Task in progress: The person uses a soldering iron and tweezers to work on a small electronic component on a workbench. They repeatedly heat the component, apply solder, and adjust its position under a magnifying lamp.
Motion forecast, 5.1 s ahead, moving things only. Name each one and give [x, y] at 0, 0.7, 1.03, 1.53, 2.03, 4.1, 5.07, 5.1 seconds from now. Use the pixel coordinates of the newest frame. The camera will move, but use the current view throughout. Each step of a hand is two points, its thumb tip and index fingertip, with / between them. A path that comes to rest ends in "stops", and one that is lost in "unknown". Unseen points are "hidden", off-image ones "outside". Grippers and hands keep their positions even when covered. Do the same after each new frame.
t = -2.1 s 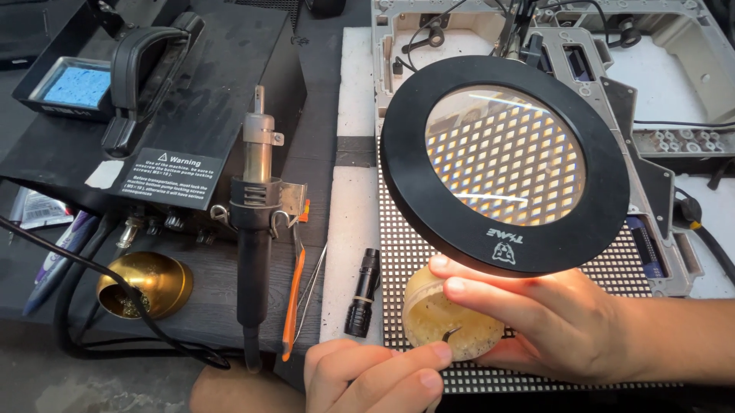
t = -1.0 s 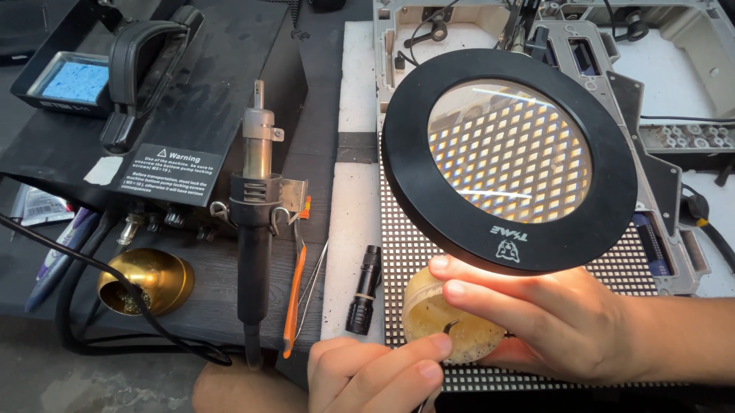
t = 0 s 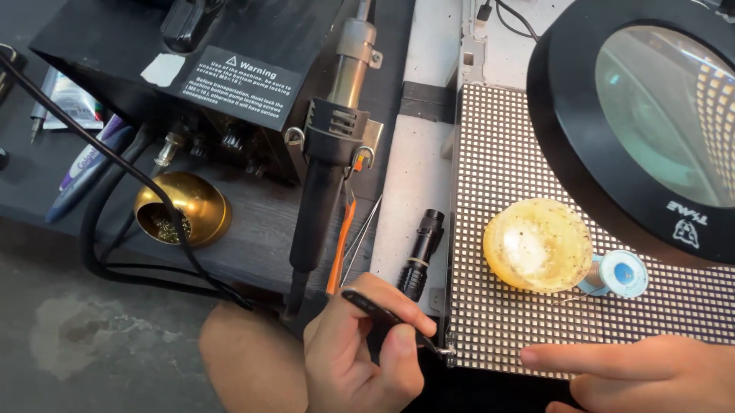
black curved-tip tweezers: [390, 320] [398, 305] [385, 318] [340, 343] [338, 322] [392, 255] stops
left hand: [405, 321]/[418, 324] [407, 310]/[411, 304] [391, 316]/[404, 315] [340, 348]/[353, 334] [341, 327]/[346, 311] unknown
right hand: [582, 393]/[527, 376] [509, 412]/[526, 397] [517, 401]/[518, 380] [502, 394]/[494, 376] outside/[512, 398] outside/[727, 406] outside outside

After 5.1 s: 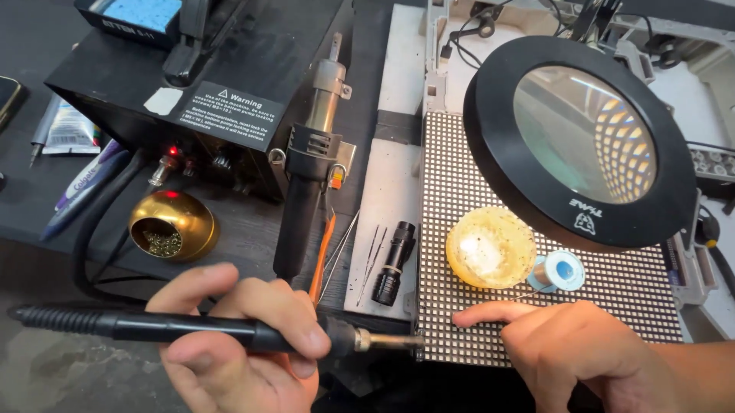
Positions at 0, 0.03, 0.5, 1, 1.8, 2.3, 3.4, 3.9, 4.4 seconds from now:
black soldering iron: [224, 330] [224, 331] [212, 386] [207, 389] [199, 395] [211, 362] [237, 299] [247, 288] [250, 293]
blue solder wire spool: [558, 272] [558, 272] [558, 272] [558, 272] [558, 272] [558, 272] [495, 357] [491, 346] [491, 347]
left hand: [179, 350]/[227, 277] [179, 351]/[231, 285] [249, 382]/outside unknown
right hand: outside outside outside outside/[492, 412] [574, 359]/[592, 304] [559, 299]/[561, 247] [505, 383]/[467, 328] [504, 366]/[463, 323] [502, 361]/[459, 320]

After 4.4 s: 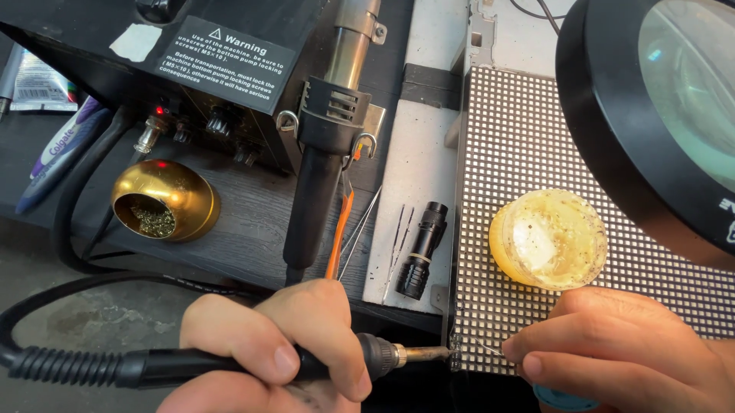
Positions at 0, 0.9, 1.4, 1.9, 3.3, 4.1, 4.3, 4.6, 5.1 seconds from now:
black soldering iron: [239, 364] [237, 366] [250, 345] [260, 322] [277, 299] [275, 313] [268, 344] [276, 345] [299, 323]
blue solder wire spool: [565, 396] [560, 394] [560, 395] [557, 393] [560, 392] [567, 396] [577, 406] [602, 412] outside
left hand: [192, 379]/[280, 360] [199, 375]/[280, 358] [180, 372]/[278, 334] [185, 335]/[275, 310] [190, 294]/[282, 290] [193, 328]/[278, 310] [169, 373]/[256, 329] [166, 355]/[262, 335] [197, 313]/[266, 303]
right hand: outside/[519, 354] [567, 407]/[509, 353] [566, 403]/[509, 358] [564, 409]/[507, 356] [567, 412]/[509, 360] outside/[517, 364] outside/[525, 371] outside/[548, 390] outside/[569, 399]

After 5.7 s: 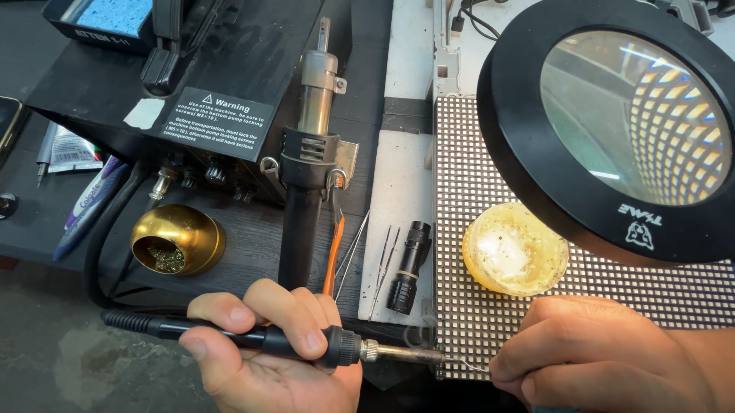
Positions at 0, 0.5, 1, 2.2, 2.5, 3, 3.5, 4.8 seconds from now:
black soldering iron: [273, 340] [274, 340] [276, 340] [278, 343] [278, 344] [278, 346] [180, 400] outside
left hand: [188, 335]/[249, 321] [188, 338]/[250, 324] [191, 337]/[252, 323] [193, 339]/[253, 326] [194, 338]/[253, 326] [193, 342]/[254, 328] outside/[128, 396] outside
right hand: [547, 409]/[522, 397] [551, 409]/[519, 395] outside/[526, 399] outside/[521, 397] [541, 403]/[515, 393] [544, 404]/[521, 393] [535, 384]/[511, 372] [498, 362]/[478, 343]

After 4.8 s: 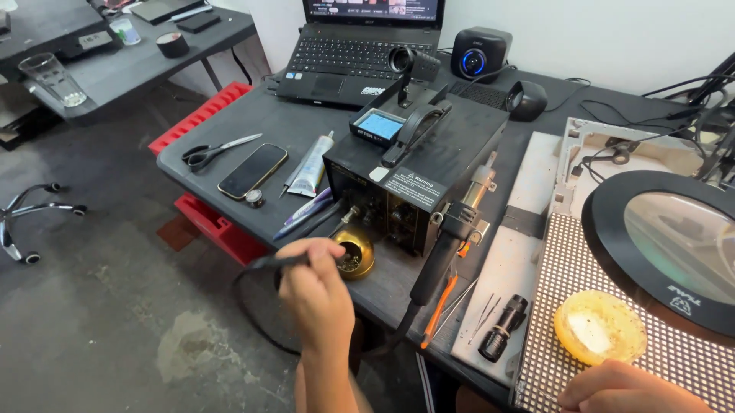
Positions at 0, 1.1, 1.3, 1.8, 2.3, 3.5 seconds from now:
black soldering iron: [299, 259] [393, 322] [429, 321] [442, 323] [445, 322] hidden
left hand: [311, 249]/[322, 253] [340, 302]/[366, 309] [384, 294]/[408, 305] [395, 299]/[421, 306] [400, 297]/[426, 304] unknown
right hand: outside outside/[598, 406] outside/[609, 404] outside/[613, 412] outside outside

